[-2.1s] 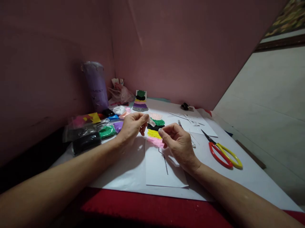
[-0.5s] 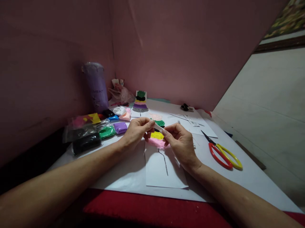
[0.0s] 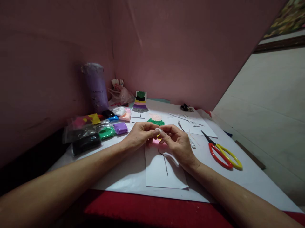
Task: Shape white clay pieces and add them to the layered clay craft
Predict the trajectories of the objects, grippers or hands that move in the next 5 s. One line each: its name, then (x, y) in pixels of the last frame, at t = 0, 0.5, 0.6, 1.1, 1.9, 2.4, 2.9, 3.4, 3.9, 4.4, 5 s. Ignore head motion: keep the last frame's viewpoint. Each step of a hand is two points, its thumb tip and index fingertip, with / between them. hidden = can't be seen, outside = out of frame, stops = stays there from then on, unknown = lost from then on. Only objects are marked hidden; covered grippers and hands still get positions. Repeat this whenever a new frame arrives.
left hand: (164, 130)/(162, 131) (163, 130)/(158, 134) (163, 130)/(157, 134) (164, 129)/(157, 132) (160, 124)/(158, 124) (163, 130)/(159, 131) (164, 129)/(157, 133) (155, 119)/(149, 124) (162, 127)/(160, 125) (162, 126)/(161, 132) (163, 131)/(159, 135)
right hand: (160, 131)/(159, 130) (159, 131)/(160, 132) (159, 131)/(160, 133) (158, 133)/(163, 137) (157, 133)/(160, 131) (158, 132)/(161, 132) (159, 133)/(163, 137) (161, 135)/(165, 137) (157, 134)/(160, 129) (159, 130)/(160, 131) (157, 134)/(161, 137)

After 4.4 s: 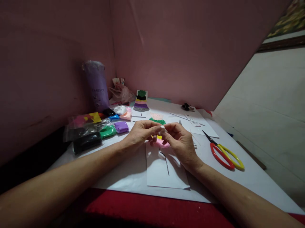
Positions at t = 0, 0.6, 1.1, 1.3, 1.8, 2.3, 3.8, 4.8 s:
left hand: (164, 126)/(163, 132) (164, 131)/(161, 135) (160, 124)/(157, 130) (155, 120)/(153, 126) (161, 122)/(161, 123) (166, 128)/(159, 132) (162, 123)/(158, 123) (164, 127)/(158, 133)
right hand: (160, 130)/(162, 130) (158, 134)/(163, 136) (163, 135)/(166, 137) (163, 136)/(167, 137) (163, 130)/(165, 132) (159, 132)/(161, 132) (161, 129)/(163, 130) (160, 131)/(161, 133)

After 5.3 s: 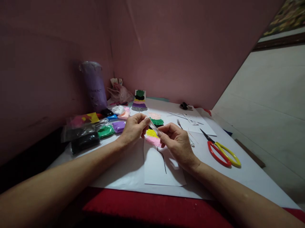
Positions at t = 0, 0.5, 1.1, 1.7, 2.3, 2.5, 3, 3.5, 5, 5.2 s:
white clay piece: (153, 126) (156, 126) (157, 131) (158, 132) (157, 131) (156, 133) (155, 136) stops
left hand: (153, 118)/(148, 123) (157, 120)/(153, 125) (161, 130)/(157, 132) (161, 128)/(155, 132) (161, 125)/(153, 130) (160, 126)/(153, 130) (160, 129)/(153, 131) stops
right hand: (158, 132)/(158, 133) (157, 131)/(159, 128) (156, 132)/(157, 131) (156, 132)/(156, 131) (155, 131)/(155, 130) (154, 133)/(154, 132) (154, 136)/(153, 135) stops

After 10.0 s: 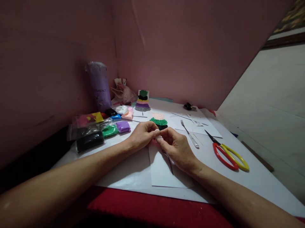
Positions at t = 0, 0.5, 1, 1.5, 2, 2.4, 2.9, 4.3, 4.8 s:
white clay piece: (159, 136) (159, 136) (158, 138) (158, 138) (158, 138) (158, 138) (158, 138) (160, 132) (162, 128)
left hand: (164, 131)/(159, 134) (165, 131)/(159, 134) (165, 132)/(159, 134) (163, 132)/(158, 134) (163, 132)/(158, 134) (163, 132)/(159, 134) (164, 132)/(159, 135) (164, 127)/(159, 131) (165, 125)/(159, 130)
right hand: (158, 137)/(158, 139) (158, 138)/(158, 139) (158, 138)/(158, 140) (159, 139)/(159, 140) (159, 139)/(159, 140) (159, 139)/(158, 140) (159, 139)/(159, 140) (160, 133)/(161, 135) (163, 129)/(165, 131)

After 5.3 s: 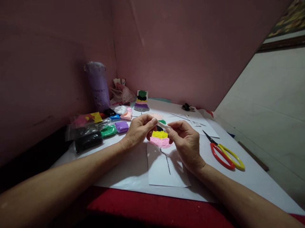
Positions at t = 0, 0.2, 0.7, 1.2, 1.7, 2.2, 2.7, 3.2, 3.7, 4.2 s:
left hand: (160, 118)/(155, 125) (156, 116)/(152, 122) (165, 125)/(163, 126) (165, 129)/(162, 133) (166, 129)/(163, 129) (158, 120)/(155, 121) (157, 119)/(155, 120) (165, 127)/(163, 126) (165, 128)/(161, 130) (159, 123)/(154, 125)
right hand: (167, 128)/(169, 127) (168, 127)/(170, 127) (163, 129)/(165, 126) (161, 129)/(164, 131) (161, 130)/(165, 132) (167, 129)/(169, 129) (168, 126)/(171, 125) (162, 131)/(163, 127) (161, 129)/(163, 130) (164, 130)/(165, 130)

